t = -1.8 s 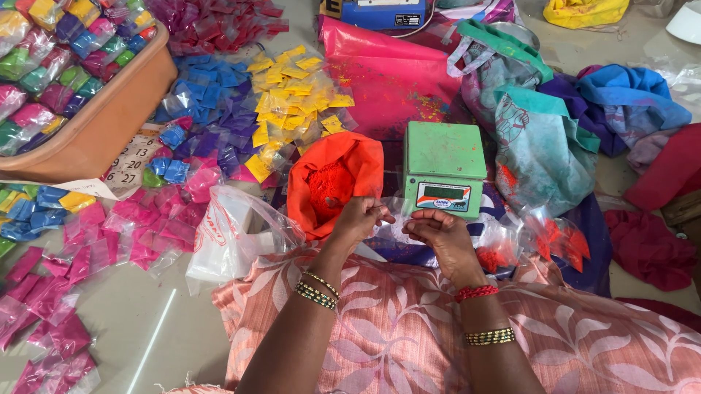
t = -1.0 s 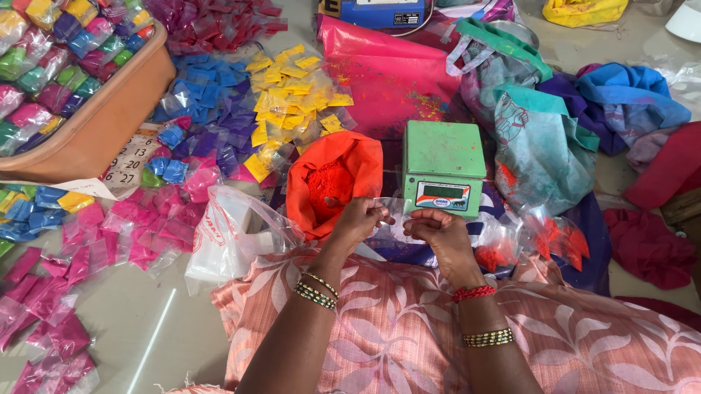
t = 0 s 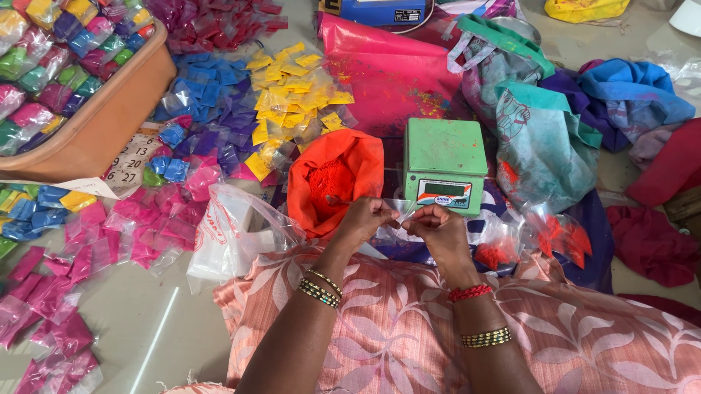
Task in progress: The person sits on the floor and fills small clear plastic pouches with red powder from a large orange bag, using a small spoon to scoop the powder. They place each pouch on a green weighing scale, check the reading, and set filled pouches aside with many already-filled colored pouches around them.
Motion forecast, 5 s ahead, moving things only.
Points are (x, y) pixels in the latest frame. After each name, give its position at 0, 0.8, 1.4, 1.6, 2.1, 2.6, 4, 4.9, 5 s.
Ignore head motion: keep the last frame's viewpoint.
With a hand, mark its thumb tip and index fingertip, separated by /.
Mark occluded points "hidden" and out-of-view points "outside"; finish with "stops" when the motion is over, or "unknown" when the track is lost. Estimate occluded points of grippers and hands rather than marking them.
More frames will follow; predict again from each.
small clear plastic pouch: (399, 216) (398, 213) (403, 219) (398, 219) (401, 222) (404, 223) (406, 224) (413, 226) (415, 229)
left hand: (398, 214)/(394, 220) (391, 208)/(393, 212) (402, 212)/(399, 212) (395, 210)/(394, 208) (403, 218)/(389, 215) (408, 225)/(389, 217) (411, 229)/(392, 221) (417, 240)/(399, 226) (418, 242)/(400, 228)
right hand: (407, 225)/(412, 218) (412, 220)/(410, 208) (412, 222)/(411, 216) (406, 223)/(406, 215) (411, 218)/(416, 210) (413, 220)/(410, 207) (416, 222)/(410, 211) (419, 232)/(418, 218) (421, 232)/(421, 216)

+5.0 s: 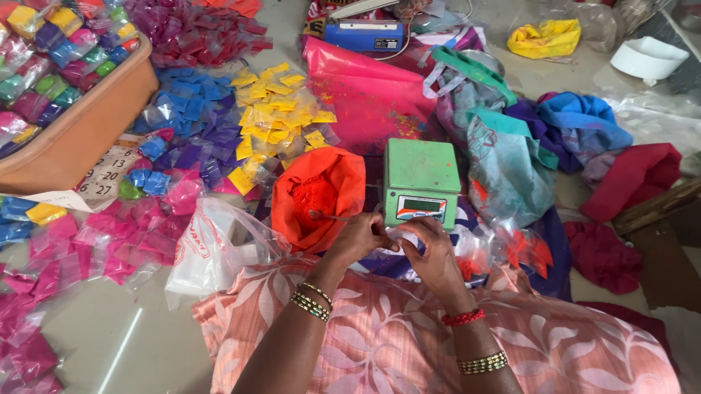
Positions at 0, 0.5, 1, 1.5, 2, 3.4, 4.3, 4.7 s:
small clear plastic pouch: (395, 238) (399, 240) (399, 249) (410, 261) (573, 245) outside (514, 263) (409, 256)
left hand: (398, 251)/(381, 238) (403, 254)/(390, 245) (398, 260)/(388, 254) (406, 261)/(401, 259) (396, 285)/(388, 277) (420, 317)/(411, 314) (432, 308)/(427, 320) (409, 258)/(414, 207)
right hand: (402, 240)/(401, 224) (408, 247)/(407, 237) (410, 259)/(409, 248) (418, 273)/(420, 265) (599, 251)/(600, 246) outside (527, 289)/(527, 282) (432, 285)/(432, 278)

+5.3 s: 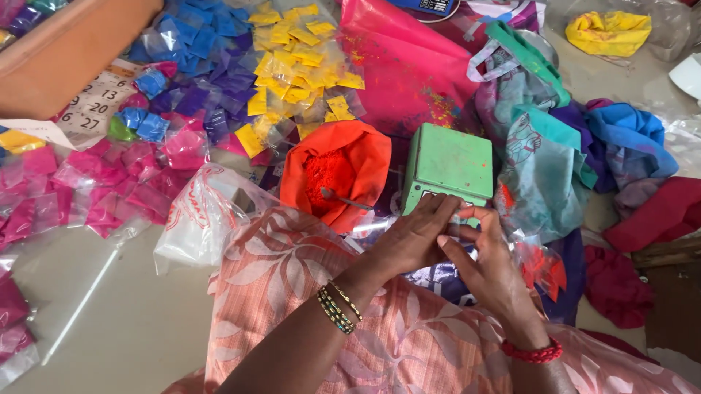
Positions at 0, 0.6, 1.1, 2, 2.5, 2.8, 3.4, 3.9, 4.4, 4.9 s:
small metal spoon: (346, 201) (346, 201) (356, 204) (364, 195) (362, 198) (388, 170) (391, 162) (367, 159) (370, 158) (360, 201)
small clear plastic pouch: (460, 222) (420, 179) (363, 153) (336, 145) (336, 144) (335, 154) (344, 162) (344, 164) (338, 164) (320, 144)
left hand: (453, 248)/(461, 204) (429, 194)/(421, 162) (372, 172)/(355, 141) (354, 161)/(333, 136) (351, 165)/(330, 141) (348, 171)/(327, 142) (353, 184)/(336, 149) (356, 184)/(338, 146) (353, 182)/(336, 146) (334, 142)/(326, 126)
right hand: (443, 243)/(458, 215) (472, 178)/(482, 154) (356, 207)/(370, 195) (376, 192)/(368, 183) (375, 195)/(369, 194) (411, 174)/(404, 172) (421, 164)/(412, 162) (386, 166)/(381, 156) (402, 164)/(393, 158) (380, 203)/(373, 196)

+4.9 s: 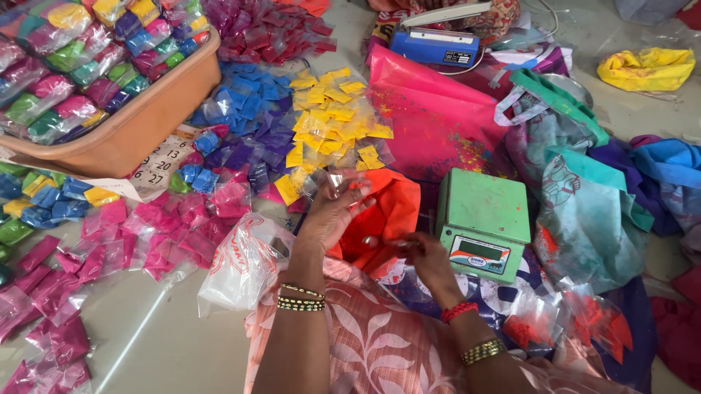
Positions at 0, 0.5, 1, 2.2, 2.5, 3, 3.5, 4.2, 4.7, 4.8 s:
small clear plastic pouch: (348, 192) (417, 226) (480, 248) hidden hidden hidden hidden hidden hidden hidden
small clear plastic pouch: hidden hidden hidden (452, 277) (442, 276) (426, 266) (442, 265) (444, 242) (453, 255) (454, 255)
left hand: (361, 189)/(354, 175) (413, 208)/(433, 207) (452, 250)/(464, 249) (444, 352)/(434, 341) (444, 345)/(430, 333) (416, 251)/(405, 238) (429, 251)/(428, 254) (426, 238)/(425, 241) (459, 272)/(455, 241) (456, 269)/(453, 244)
right hand: (410, 244)/(403, 237) (435, 221)/(440, 194) (496, 258)/(495, 254) (440, 296)/(446, 276) (434, 284)/(447, 271) (448, 273)/(443, 268) (468, 266)/(459, 262) (469, 255)/(467, 249) (453, 257)/(463, 252) (454, 258)/(463, 253)

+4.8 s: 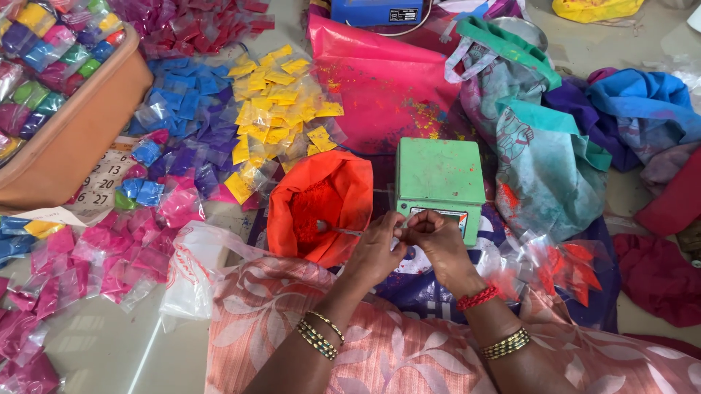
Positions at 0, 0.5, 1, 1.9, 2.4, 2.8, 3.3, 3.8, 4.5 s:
small metal spoon: (340, 230) (340, 230) (340, 230) (340, 230) (340, 230) (336, 233) (327, 224) (332, 229) (343, 195)
small clear plastic pouch: (401, 230) (398, 237) (417, 223) (417, 228) (389, 213) (311, 187) (299, 184) (303, 183) (312, 194)
left hand: (405, 244)/(399, 220) (391, 227)/(390, 220) (404, 234)/(399, 224) (424, 257)/(412, 207) (399, 230)/(388, 198) (330, 194)/(308, 171) (319, 189)/(296, 168) (321, 194)/(299, 170) (322, 209)/(303, 184)
right hand: (401, 233)/(410, 227) (400, 234)/(404, 231) (433, 223)/(431, 207) (420, 233)/(415, 219) (429, 206)/(429, 196) (355, 239)/(360, 225) (356, 221)/(355, 217) (355, 228)/(351, 222) (386, 192)/(381, 190)

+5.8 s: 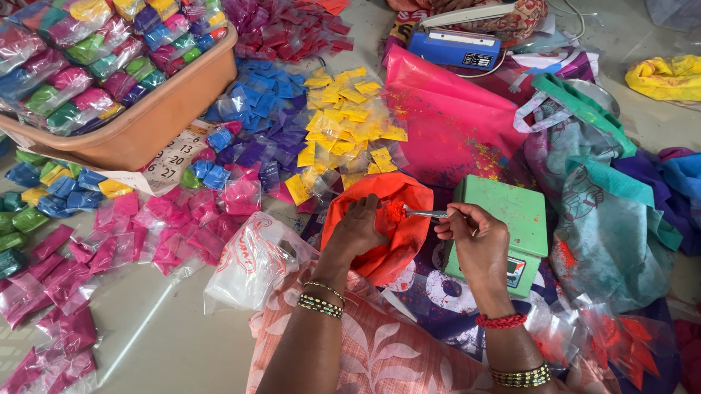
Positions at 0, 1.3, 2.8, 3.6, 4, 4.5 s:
small metal spoon: (422, 213) (394, 240) (427, 216) (418, 222) (438, 214) (387, 240)
small clear plastic pouch: (383, 217) (374, 207) (382, 221) (382, 223) (378, 214) (370, 189)
left hand: (386, 238)/(377, 205) (382, 221)/(368, 193) (381, 241)/(373, 206) (388, 242)/(379, 209) (379, 229)/(371, 201) (363, 181)/(382, 175)
right hand: (452, 210)/(446, 206) (405, 244)/(402, 237) (458, 217)/(452, 213) (446, 223)/(439, 216) (472, 218)/(465, 214) (436, 227)/(436, 215)

